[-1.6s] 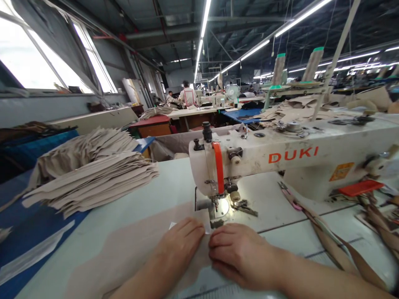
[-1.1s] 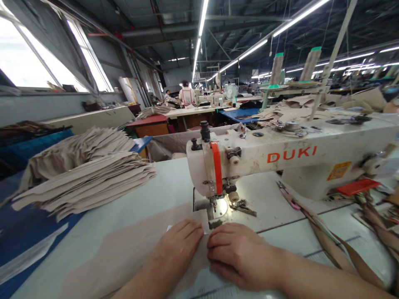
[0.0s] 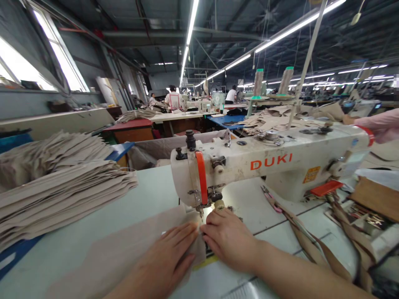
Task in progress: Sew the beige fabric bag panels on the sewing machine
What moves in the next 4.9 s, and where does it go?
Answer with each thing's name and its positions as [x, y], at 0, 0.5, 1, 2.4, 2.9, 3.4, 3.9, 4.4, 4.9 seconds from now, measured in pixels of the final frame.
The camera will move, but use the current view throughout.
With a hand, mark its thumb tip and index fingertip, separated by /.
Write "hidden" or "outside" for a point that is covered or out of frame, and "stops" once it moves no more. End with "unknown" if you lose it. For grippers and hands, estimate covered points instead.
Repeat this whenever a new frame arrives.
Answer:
beige fabric bag panel: [134, 256] [137, 245] [139, 249] [21, 263] [30, 222] [38, 191] stops
left hand: [193, 255]/[200, 232] [195, 244]/[202, 223] [195, 241]/[203, 222] outside unknown
right hand: [203, 238]/[205, 239] [204, 231]/[208, 232] [206, 231]/[208, 234] [207, 245]/[203, 249] [207, 244]/[203, 250] [207, 254]/[203, 249] [207, 255]/[204, 249] [209, 254]/[204, 248] [207, 250]/[203, 249]

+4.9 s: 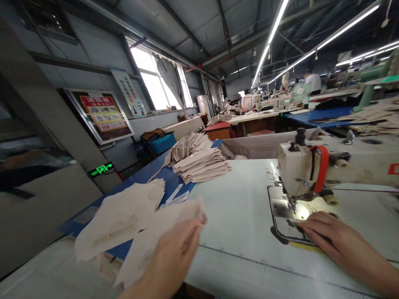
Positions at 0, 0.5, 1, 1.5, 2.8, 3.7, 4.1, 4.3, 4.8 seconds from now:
beige fabric bag panel: [159, 239] [251, 229] [242, 226] stops
small white label: hidden hidden hidden [176, 191] [176, 195] [174, 194] [171, 195] stops
left hand: [201, 232]/[205, 231] [279, 223]/[283, 235] [281, 248]/[281, 221] [178, 185]/[177, 187] [175, 200]/[177, 189] [178, 197]/[174, 198] [178, 190]/[176, 198] [177, 190]/[174, 200] [176, 194]/[175, 199]
right hand: [304, 230]/[296, 229] [302, 223]/[299, 229] [298, 242]/[291, 243] [300, 239]/[291, 236] [300, 238]/[296, 243] [299, 237]/[297, 243] [299, 238]/[292, 239] stops

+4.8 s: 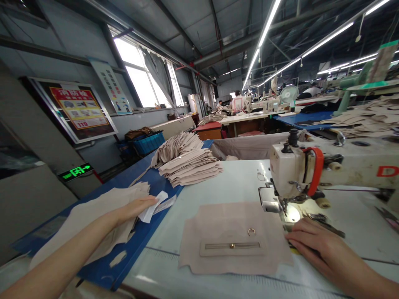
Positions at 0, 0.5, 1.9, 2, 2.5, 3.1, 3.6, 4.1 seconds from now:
beige fabric bag panel: [233, 238] [233, 238] [233, 238] [233, 238] [233, 238] [233, 238] [249, 226] [239, 224]
small white label: [155, 204] [161, 198] [161, 200] [161, 200] [162, 190] [282, 233] [296, 221] [278, 216]
left hand: [161, 200]/[160, 205] [163, 201]/[163, 195] [166, 198]/[166, 200] [168, 199]/[168, 201] [167, 190]/[167, 194] [278, 237]/[275, 255] [292, 233]/[297, 229] [271, 221]/[275, 220]
right hand: [292, 243]/[284, 244] [292, 243]/[284, 243] [291, 242]/[284, 245] [291, 242]/[283, 244] [291, 241]/[282, 242] [290, 244]/[280, 233] [293, 227]/[292, 233] [296, 232]/[289, 237]

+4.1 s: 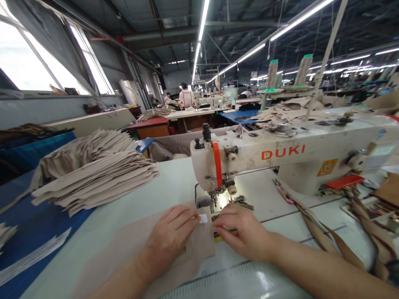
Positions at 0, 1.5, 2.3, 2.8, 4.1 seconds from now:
beige fabric bag panel: [147, 253] [153, 233] [154, 232] [154, 239] [167, 217]
small white label: [203, 218] [208, 223] [213, 233] hidden hidden
left hand: [195, 227]/[202, 222] [205, 232]/[211, 229] [202, 227]/[210, 231] [201, 238]/[211, 227] [212, 219]/[216, 208]
right hand: [217, 229]/[213, 236] [210, 264]/[218, 264] [216, 247]/[216, 251] [215, 232]/[215, 233] [221, 212]/[222, 215]

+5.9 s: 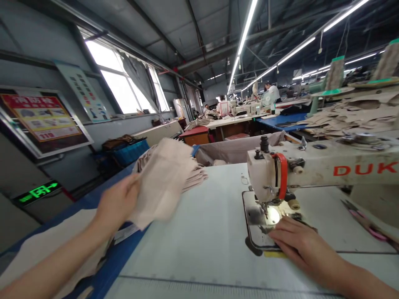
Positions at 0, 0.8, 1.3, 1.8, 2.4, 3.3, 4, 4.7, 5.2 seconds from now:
beige fabric bag panel: [162, 181] [164, 168] stops
beige fabric bag panel: [53, 253] [53, 253] [35, 274] outside [196, 257] [221, 245] [210, 250] stops
small white label: hidden hidden hidden hidden hidden [139, 225] [144, 220] [239, 244] [280, 240]
left hand: [138, 180]/[144, 178] [141, 183]/[137, 180] [88, 276]/[89, 281] [41, 263]/[62, 246] [228, 248]/[233, 233] [207, 236]/[211, 223] [138, 224]/[141, 227] [227, 244]/[231, 243] [264, 246]/[264, 242]
right hand: [275, 239]/[269, 246] [277, 247]/[270, 249] [278, 250]/[270, 247] [277, 250]/[269, 248] [274, 240]/[270, 247] [274, 253]/[270, 261] [275, 254]/[261, 248] [270, 242]/[269, 251] [266, 234]/[266, 239]

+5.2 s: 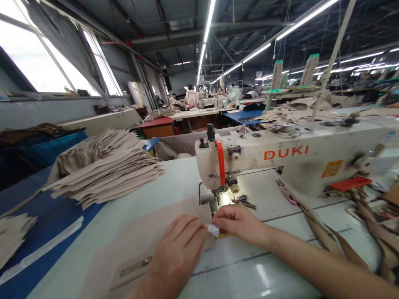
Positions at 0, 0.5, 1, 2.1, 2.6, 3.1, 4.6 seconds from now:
beige fabric bag panel: [153, 253] [152, 249] [152, 246] [152, 243] [156, 234] [164, 227] [166, 220]
small white label: [213, 230] [215, 225] [208, 220] [209, 220] hidden hidden hidden
left hand: [205, 237]/[209, 232] [207, 239]/[215, 232] [205, 222]/[208, 227] [204, 223]/[210, 226] [206, 224]/[213, 213] [212, 221]/[219, 209] [214, 214]/[221, 205]
right hand: [211, 224]/[213, 228] [211, 229]/[212, 222] [216, 239]/[213, 242] [215, 230]/[213, 230] [215, 222]/[216, 220] [218, 214]/[220, 214] [222, 209]/[223, 212]

